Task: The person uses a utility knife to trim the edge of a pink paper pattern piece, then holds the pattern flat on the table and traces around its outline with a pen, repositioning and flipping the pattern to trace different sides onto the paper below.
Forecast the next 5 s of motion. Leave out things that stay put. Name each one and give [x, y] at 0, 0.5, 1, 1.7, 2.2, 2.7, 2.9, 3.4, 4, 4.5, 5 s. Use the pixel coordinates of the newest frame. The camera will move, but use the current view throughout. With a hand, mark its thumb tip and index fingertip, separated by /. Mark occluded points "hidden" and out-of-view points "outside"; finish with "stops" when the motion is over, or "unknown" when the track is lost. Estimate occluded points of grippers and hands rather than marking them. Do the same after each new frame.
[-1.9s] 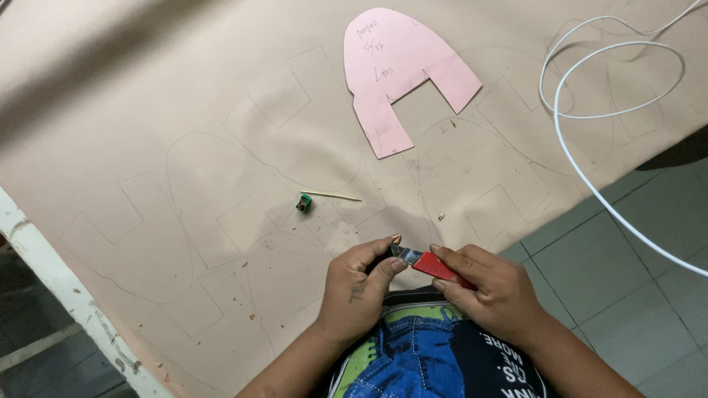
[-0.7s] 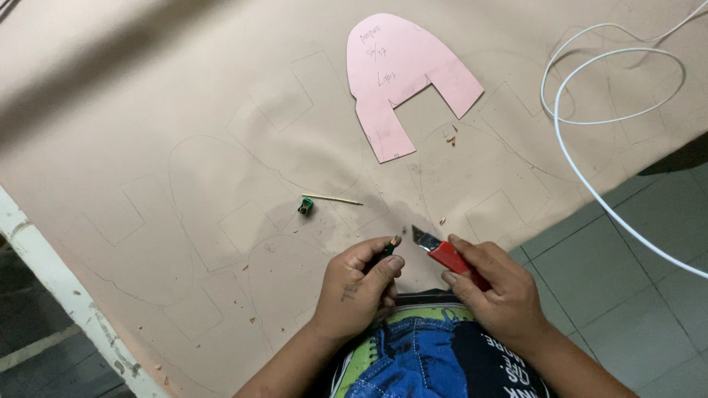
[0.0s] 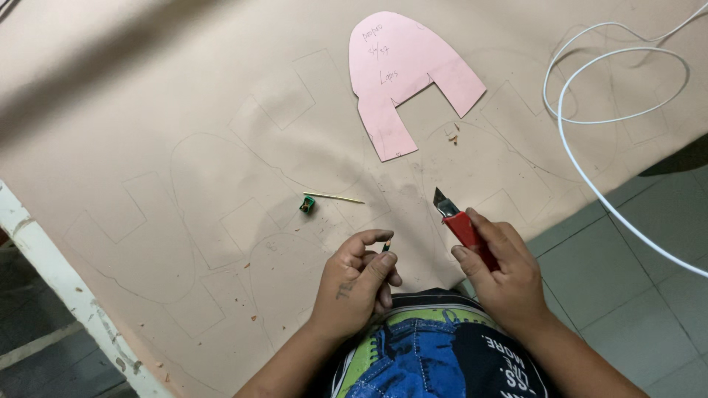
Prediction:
pink paper pattern: [405, 67] [405, 67] [405, 67] outside [404, 79] [379, 108] [377, 111] [381, 118] [376, 118] [370, 118] [366, 117]
red utility knife: [467, 232] [300, 282] [274, 321] stops
dark green pencil: [383, 254] [335, 351] [462, 105] outside [487, 44] [458, 64] [456, 70] [461, 69] [453, 70] [447, 73] [426, 70]
left hand: [392, 256]/[396, 237] [303, 313]/[311, 304] [416, 220]/[388, 185] [434, 254]/[401, 227] [381, 248]/[364, 239] [383, 210]/[352, 210] [383, 210]/[353, 211] [383, 209]/[360, 208] [379, 215]/[356, 211] [376, 211]/[353, 212] [386, 188]/[378, 176]
right hand: [457, 252]/[469, 210] [327, 308]/[308, 268] [446, 114]/[449, 78] outside [465, 70]/[466, 65] [443, 95]/[449, 85] [444, 98]/[451, 88] [447, 99]/[455, 88] [440, 101]/[448, 92] [434, 100]/[442, 91] [418, 98]/[425, 80]

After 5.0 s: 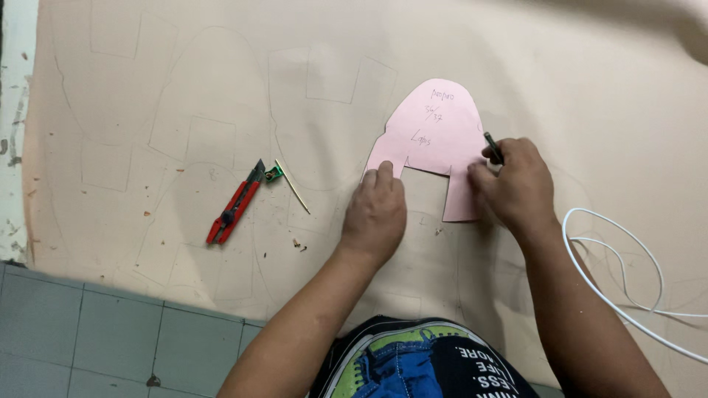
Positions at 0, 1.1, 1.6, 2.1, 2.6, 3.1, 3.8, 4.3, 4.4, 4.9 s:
dark green pencil: [494, 150] [434, 70] [509, 107] [519, 229] [479, 229] [481, 204] [434, 169] [427, 237] [425, 236] [394, 219]
left hand: [392, 198]/[395, 185] [448, 205]/[446, 160] [445, 202]/[447, 159] [417, 195]/[447, 154] [406, 187]/[443, 151] [404, 182]/[436, 151] [412, 135]/[415, 112] [415, 136]/[417, 114] stops
right hand: [471, 162]/[487, 156] [422, 73]/[430, 75] [496, 106]/[502, 106] [506, 227]/[510, 225] [467, 232]/[470, 224] [466, 203]/[474, 197] [419, 176]/[424, 166] [416, 243]/[419, 233] [415, 244]/[417, 232] [391, 229]/[390, 217]

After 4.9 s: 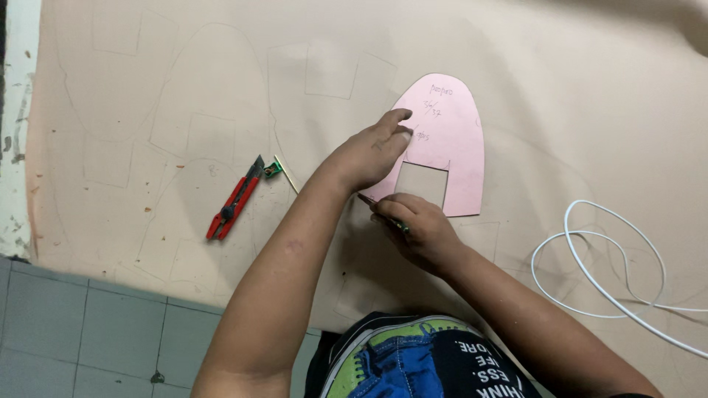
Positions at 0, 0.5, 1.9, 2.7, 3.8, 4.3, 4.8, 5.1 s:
pink paper pattern: [431, 140] [452, 140] [447, 245] [455, 173] [260, 165] [149, 259] [273, 363] [368, 357]
red utility knife: [236, 200] [236, 200] [233, 197] [248, 116] [267, 63] stops
dark green pencil: [385, 213] [530, 212] [513, 264] [509, 200] [308, 227] [171, 302] [312, 355] [476, 307]
small green pencil sharpener: [272, 169] [272, 169] [265, 161] [283, 139] [259, 77] stops
thin yellowish stick: [287, 175] [287, 175] [286, 173] [282, 169] [270, 121] stops
left hand: [406, 136]/[405, 109] [404, 179]/[397, 162] [301, 173]/[224, 156] [218, 74]/[219, 73] [69, 182]/[84, 163] [107, 385]/[130, 351] outside/[164, 385] [248, 236]/[267, 214]
right hand: [381, 223]/[380, 211] [525, 196]/[502, 205] [501, 247]/[486, 248] [489, 186]/[481, 191] [293, 246]/[288, 234] [174, 280]/[173, 273] [322, 330]/[309, 324] [419, 329]/[400, 319]

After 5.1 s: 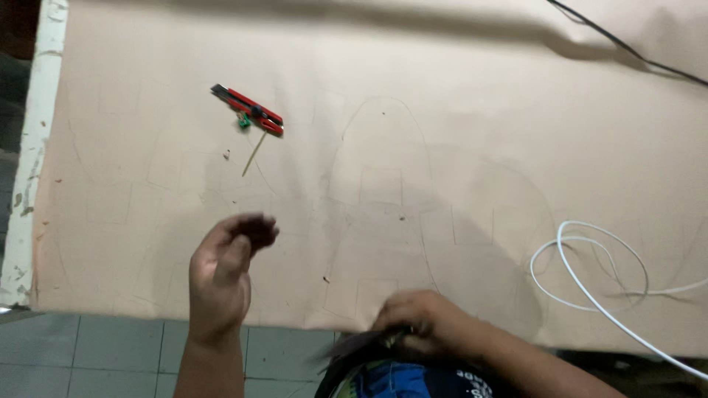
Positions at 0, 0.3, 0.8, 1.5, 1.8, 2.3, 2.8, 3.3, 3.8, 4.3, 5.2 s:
pink paper pattern: [360, 345] [520, 174] [504, 178] [433, 178] [423, 178] [470, 147] [465, 157] stops
dark green pencil: [444, 279] [565, 217] [575, 183] [499, 177] [489, 194] [530, 145] [518, 148] [511, 146] stops
left hand: [241, 238]/[257, 221] [377, 240]/[371, 211] [310, 255]/[283, 235] [340, 251]/[323, 224] [250, 262]/[223, 248] [287, 240]/[275, 227] [432, 191]/[414, 154] [432, 192]/[413, 155] [428, 191]/[409, 154] [427, 191]/[411, 155] [433, 198]/[411, 155]
right hand: [402, 312]/[383, 304] [543, 207]/[541, 206] [552, 179]/[546, 180] [475, 184]/[473, 180] [476, 185]/[469, 181] [509, 149]/[509, 146] [501, 160]/[506, 157] [498, 160]/[507, 160] stops

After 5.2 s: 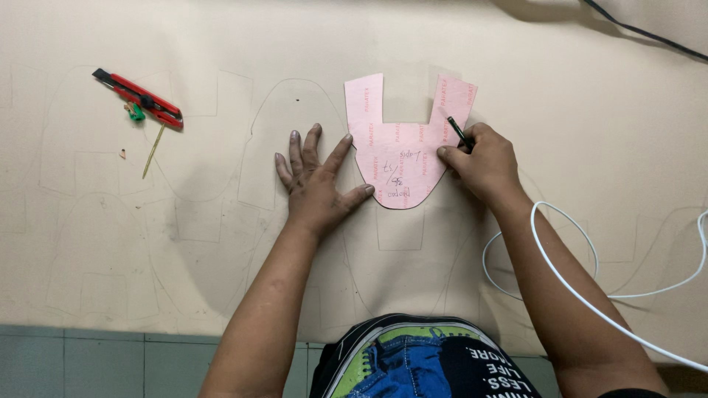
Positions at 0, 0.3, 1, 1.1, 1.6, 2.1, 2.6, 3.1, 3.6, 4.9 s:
pink paper pattern: [405, 146] [406, 147] [419, 138] [420, 138] [424, 141] [414, 156] [412, 151] [411, 156] [413, 148] [407, 149]
dark green pencil: [460, 134] [458, 135] [367, 144] [365, 145] [352, 120] [355, 60] [411, 60] [419, 114] [453, 68] [419, 217]
left hand: [373, 193]/[350, 142] [376, 196]/[351, 142] [403, 209]/[394, 180] [406, 210]/[398, 179] [403, 179]/[395, 159] [377, 173]/[379, 127] [375, 179]/[377, 129] [375, 181]/[378, 138] [392, 182]/[433, 142] [377, 189]/[390, 140]
right hand: [441, 151]/[457, 151] [440, 153]/[462, 149] [354, 153]/[367, 156] [351, 158]/[367, 159] [342, 131]/[358, 130] [336, 67]/[349, 69] [394, 66]/[398, 67] [404, 120]/[406, 119] [438, 77]/[445, 80] [408, 221]/[413, 211]

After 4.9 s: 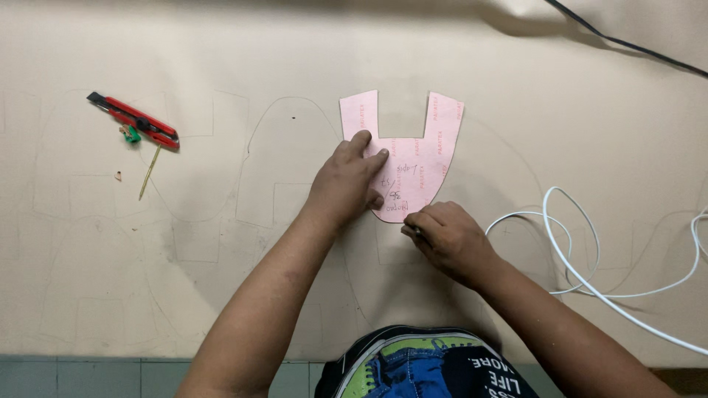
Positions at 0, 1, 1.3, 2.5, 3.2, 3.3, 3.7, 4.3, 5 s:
pink paper pattern: [402, 161] [400, 159] [401, 155] [399, 144] [508, 140] [506, 142] [499, 146] stops
dark green pencil: [416, 229] [455, 178] [465, 179] [471, 164] [589, 164] [580, 166] [559, 165] stops
left hand: [374, 201]/[384, 153] [357, 177]/[345, 168] [400, 178]/[375, 162] [384, 170]/[334, 158] [417, 184]/[417, 155] [421, 200]/[420, 170] [433, 203]/[431, 192] [436, 206]/[434, 195] [434, 206]/[435, 197]
right hand: [406, 233]/[410, 223] [447, 185]/[438, 178] [457, 188]/[442, 181] [460, 175]/[451, 150] [553, 174]/[545, 169] [550, 173]/[546, 168] [534, 181]/[546, 167] stops

